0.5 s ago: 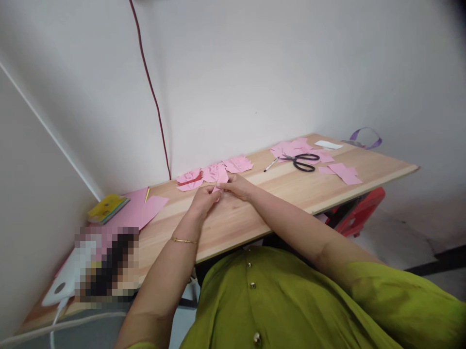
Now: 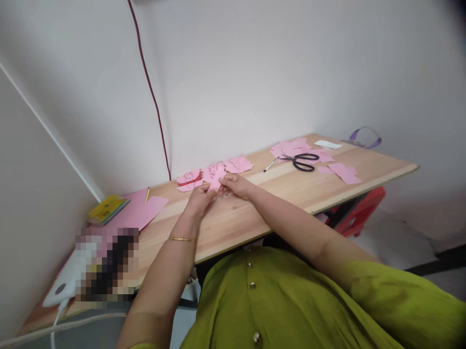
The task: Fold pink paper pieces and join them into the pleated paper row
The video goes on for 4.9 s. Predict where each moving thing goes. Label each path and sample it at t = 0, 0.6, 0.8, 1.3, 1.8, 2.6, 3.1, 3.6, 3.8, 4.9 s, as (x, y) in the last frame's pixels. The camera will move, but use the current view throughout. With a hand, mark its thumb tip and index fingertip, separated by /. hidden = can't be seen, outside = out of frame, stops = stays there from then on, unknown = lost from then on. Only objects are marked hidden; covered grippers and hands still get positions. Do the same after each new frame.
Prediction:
left hand: (219, 191)/(215, 195) (221, 191)/(219, 194) (219, 189)/(214, 194) (211, 183)/(206, 189) (205, 178)/(203, 184) (217, 186)/(214, 187) (215, 187)/(215, 187) (218, 185)/(216, 187) (216, 184)/(215, 187) (212, 182)/(207, 180)
right hand: (216, 181)/(220, 188) (216, 186)/(221, 188) (218, 181)/(223, 183) (219, 182)/(223, 182) (219, 184)/(221, 183) (218, 187)/(221, 186) (218, 186)/(222, 189) (218, 187)/(222, 189) (218, 186)/(218, 187) (226, 174)/(225, 173)

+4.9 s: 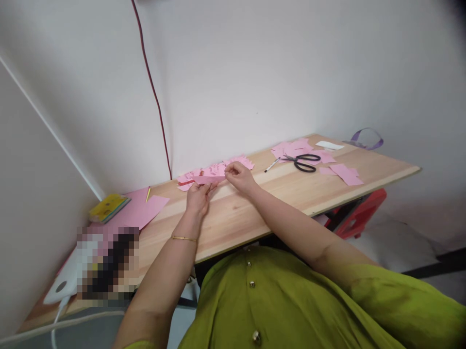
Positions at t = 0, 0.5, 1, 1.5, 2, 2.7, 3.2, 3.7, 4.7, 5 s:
folded pink paper piece: (210, 180) (210, 183) (209, 184) (210, 184) (211, 184) (214, 186) (215, 186) (215, 187) (220, 192) (223, 197)
left hand: (213, 182)/(208, 180) (217, 186)/(213, 181) (219, 186)/(216, 184) (217, 183)/(213, 182) (217, 183)/(213, 184) (218, 183)/(212, 185) (218, 184)/(214, 185) (219, 186)/(213, 186) (217, 190)/(217, 195) (219, 193)/(220, 198)
right hand: (227, 174)/(226, 173) (219, 181)/(218, 186) (218, 184)/(218, 184) (219, 183)/(219, 181) (219, 184)/(218, 184) (217, 186)/(219, 187) (219, 187)/(221, 188) (218, 189)/(222, 189) (221, 191)/(224, 192) (225, 194)/(226, 195)

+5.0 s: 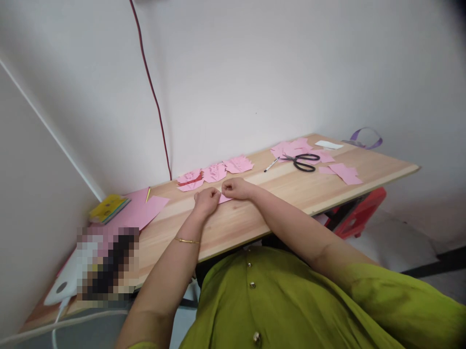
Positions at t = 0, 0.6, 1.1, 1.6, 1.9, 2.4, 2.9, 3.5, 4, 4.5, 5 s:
folded pink paper piece: (222, 197) (224, 200) (225, 200) (227, 199) (227, 199) (225, 201) (224, 201) (225, 200) (226, 198) (220, 187) (212, 183)
left hand: (218, 194)/(219, 199) (219, 200)/(223, 204) (220, 204)/(225, 206) (217, 205)/(224, 207) (218, 206)/(224, 210) (220, 210)/(229, 206) (218, 211)/(226, 211) (219, 213)/(223, 213) (217, 204)/(218, 204) (218, 194)/(217, 196) (213, 177)/(213, 179)
right hand: (225, 194)/(226, 195) (226, 197)/(225, 197) (227, 202)/(224, 199) (235, 197)/(226, 196) (234, 196)/(225, 198) (232, 197)/(224, 199) (228, 200)/(226, 200) (237, 196)/(229, 196) (236, 194)/(230, 191) (223, 189)/(222, 189) (220, 178)/(216, 180)

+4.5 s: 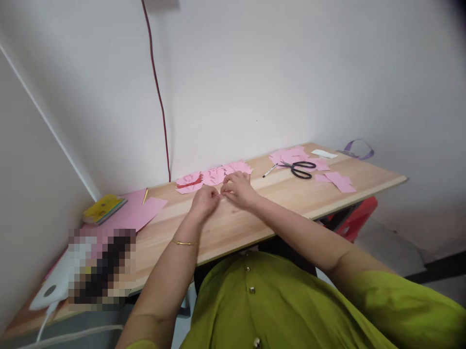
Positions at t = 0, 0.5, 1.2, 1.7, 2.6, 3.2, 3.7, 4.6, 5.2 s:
left hand: (218, 197)/(216, 200) (214, 180)/(213, 183) (217, 188)/(213, 186) (220, 189)/(212, 193) (219, 185)/(213, 192) (218, 185)/(211, 194) stops
right hand: (223, 192)/(222, 193) (220, 182)/(216, 183) (219, 185)/(220, 189) (221, 186)/(223, 189) (221, 187)/(222, 191) (221, 188)/(222, 191) (220, 188)/(222, 191) (221, 189)/(224, 192) (221, 190)/(226, 193)

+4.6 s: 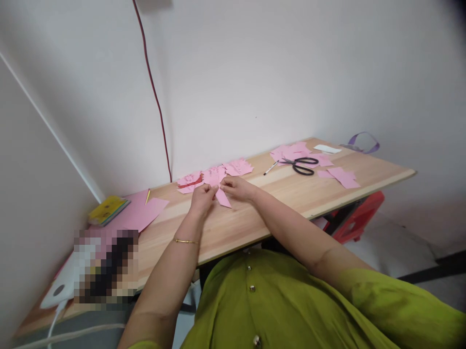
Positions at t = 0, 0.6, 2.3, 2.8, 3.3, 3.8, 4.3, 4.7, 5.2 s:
right hand: (221, 187)/(224, 191) (221, 189)/(226, 192) (220, 191)/(221, 193) (217, 197)/(220, 193) (221, 201)/(216, 191) (221, 188)/(222, 190) stops

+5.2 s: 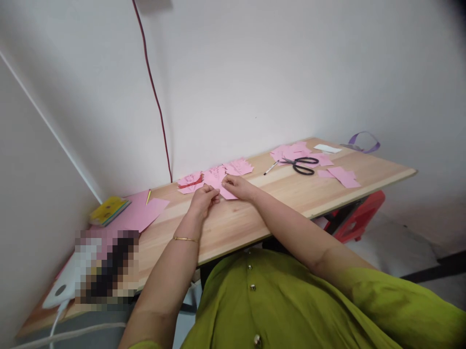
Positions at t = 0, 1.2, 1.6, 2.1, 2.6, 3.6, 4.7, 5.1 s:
folded pink paper piece: (219, 188) (219, 189) (219, 189) (219, 188) (219, 187) (217, 186) (214, 180) (214, 180)

